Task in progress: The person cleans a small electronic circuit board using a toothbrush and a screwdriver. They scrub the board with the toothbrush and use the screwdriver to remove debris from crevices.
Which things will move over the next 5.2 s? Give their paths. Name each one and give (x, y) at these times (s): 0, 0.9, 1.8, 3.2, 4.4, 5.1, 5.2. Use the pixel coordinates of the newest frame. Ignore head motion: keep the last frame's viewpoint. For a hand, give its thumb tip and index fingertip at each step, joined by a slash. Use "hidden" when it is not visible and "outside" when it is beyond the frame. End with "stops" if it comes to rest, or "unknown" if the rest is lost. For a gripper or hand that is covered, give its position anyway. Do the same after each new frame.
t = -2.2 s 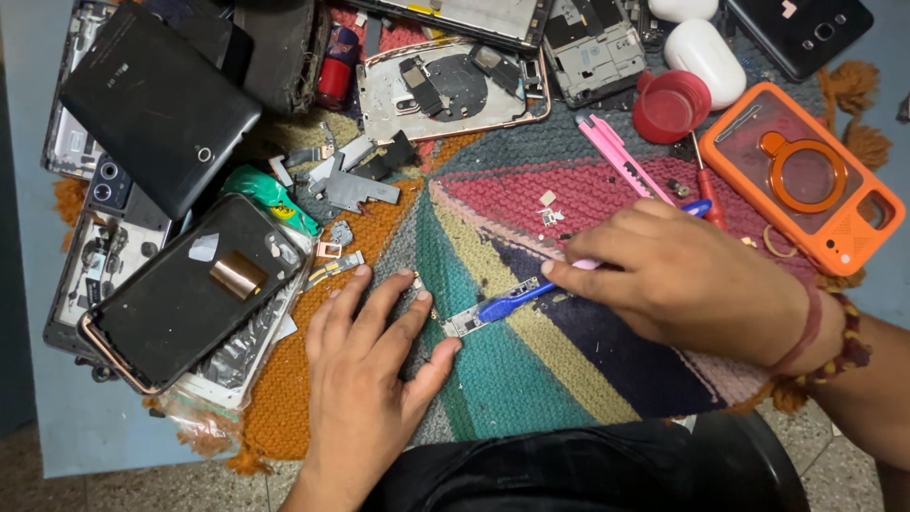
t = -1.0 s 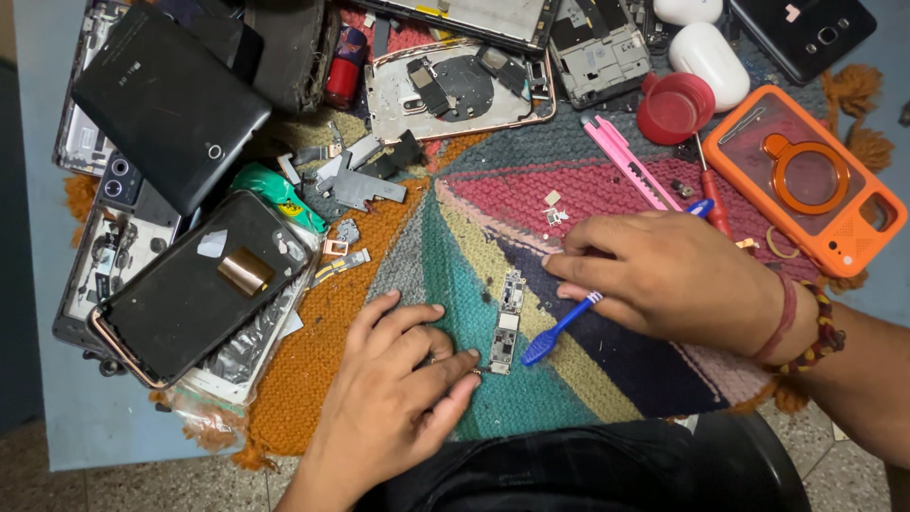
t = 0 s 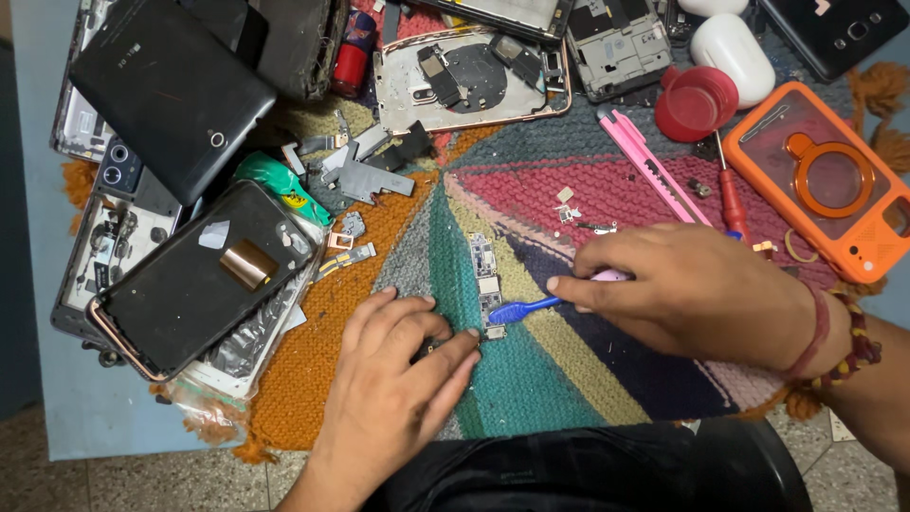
blue toothbrush: (603, 282) (604, 289) (601, 294) (602, 277) (610, 264) (604, 290) (603, 273)

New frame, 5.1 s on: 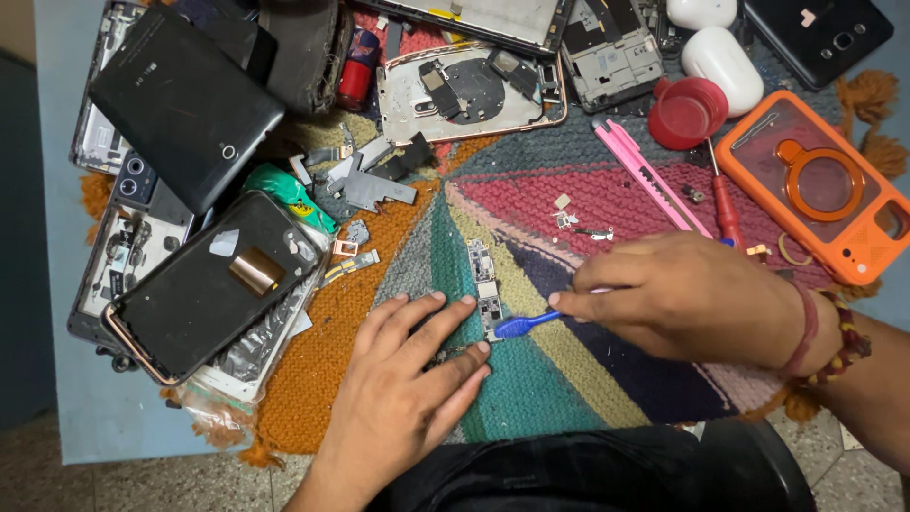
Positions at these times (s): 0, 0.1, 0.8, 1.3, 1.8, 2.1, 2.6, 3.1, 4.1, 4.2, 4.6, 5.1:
blue toothbrush: (603, 293) (602, 276) (602, 276) (599, 282) (599, 292) (598, 294) (605, 280) (600, 290) (600, 284) (604, 266) (603, 280) (600, 273)
right hand: (594, 314)/(561, 299) (595, 303)/(560, 286) (587, 301)/(556, 287) (585, 308)/(553, 291) (587, 312)/(553, 297) (590, 312)/(554, 299) (600, 302)/(560, 287) (591, 313)/(559, 299) (592, 303)/(556, 291) (596, 294)/(558, 280) (596, 304)/(559, 296) (595, 304)/(554, 290)

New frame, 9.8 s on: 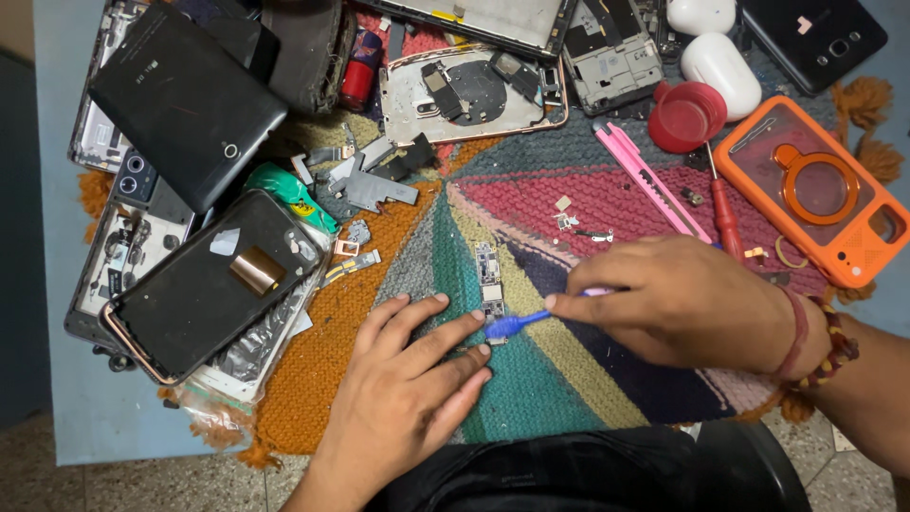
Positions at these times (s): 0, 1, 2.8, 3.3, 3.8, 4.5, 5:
blue toothbrush: (597, 294) (596, 286) (595, 274) (593, 264) (594, 286) (595, 280) (598, 273)
right hand: (589, 315)/(551, 304) (594, 316)/(553, 301) (596, 296)/(565, 284) (599, 286)/(572, 266) (601, 302)/(570, 289) (612, 296)/(573, 287) (615, 288)/(582, 280)

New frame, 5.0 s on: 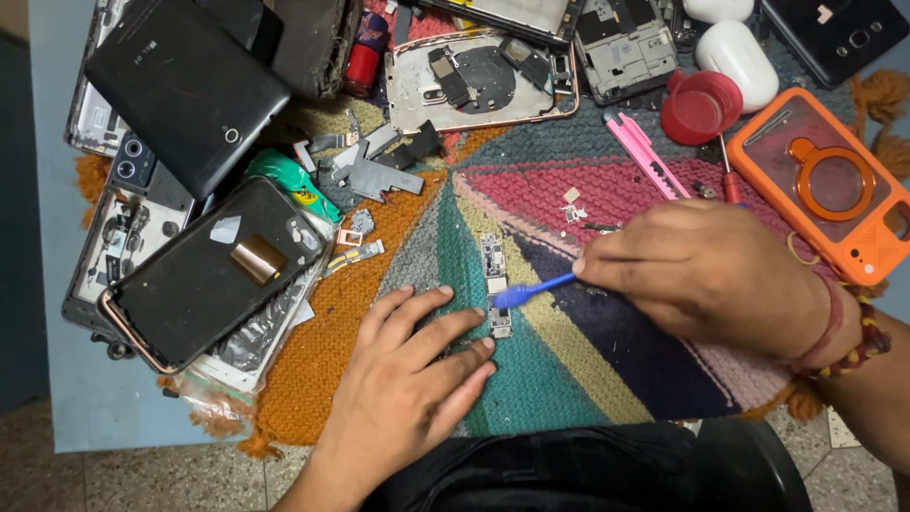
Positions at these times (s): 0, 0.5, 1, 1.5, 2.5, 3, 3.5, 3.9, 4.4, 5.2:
blue toothbrush: (604, 267) (606, 250) (617, 220) (614, 238) (627, 209) (620, 219) (589, 258) (584, 262) (590, 249) (583, 256)
left hand: (485, 376)/(487, 351) (472, 379)/(490, 356) (453, 353)/(477, 331) (477, 369)/(481, 342) (480, 364)/(479, 341) (481, 361)/(467, 329) stops
right hand: (622, 283)/(588, 275) (613, 272)/(590, 252) (635, 239)/(610, 221) (633, 265)/(580, 250) (637, 238)/(591, 228) (622, 255)/(585, 238) (592, 283)/(558, 273) stops

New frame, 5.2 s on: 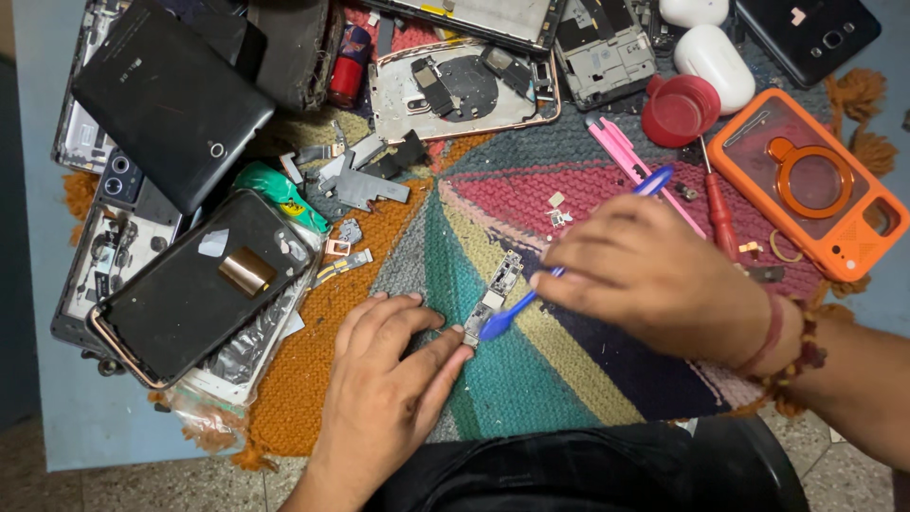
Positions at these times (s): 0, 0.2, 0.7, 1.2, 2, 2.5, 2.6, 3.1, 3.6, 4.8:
blue toothbrush: (572, 257) (582, 237) (579, 247) (607, 216) (620, 216) (604, 242) (620, 223) (601, 250) (604, 240) (603, 243)
left hand: (468, 358)/(458, 335) (466, 359)/(458, 337) (467, 360)/(458, 337) (467, 359)/(458, 336) (468, 358)/(459, 336) (468, 359)/(458, 336) (469, 358)/(458, 337) (468, 358)/(458, 336) (467, 359)/(458, 336) (452, 370)/(468, 341)
right hand: (581, 288)/(545, 278) (586, 274)/(539, 262) (572, 277)/(538, 268) (610, 252)/(571, 238) (615, 246)/(574, 242) (613, 258)/(568, 250) (612, 250)/(571, 244) (613, 259)/(564, 255) (617, 267)/(567, 255) (615, 276)/(570, 248)

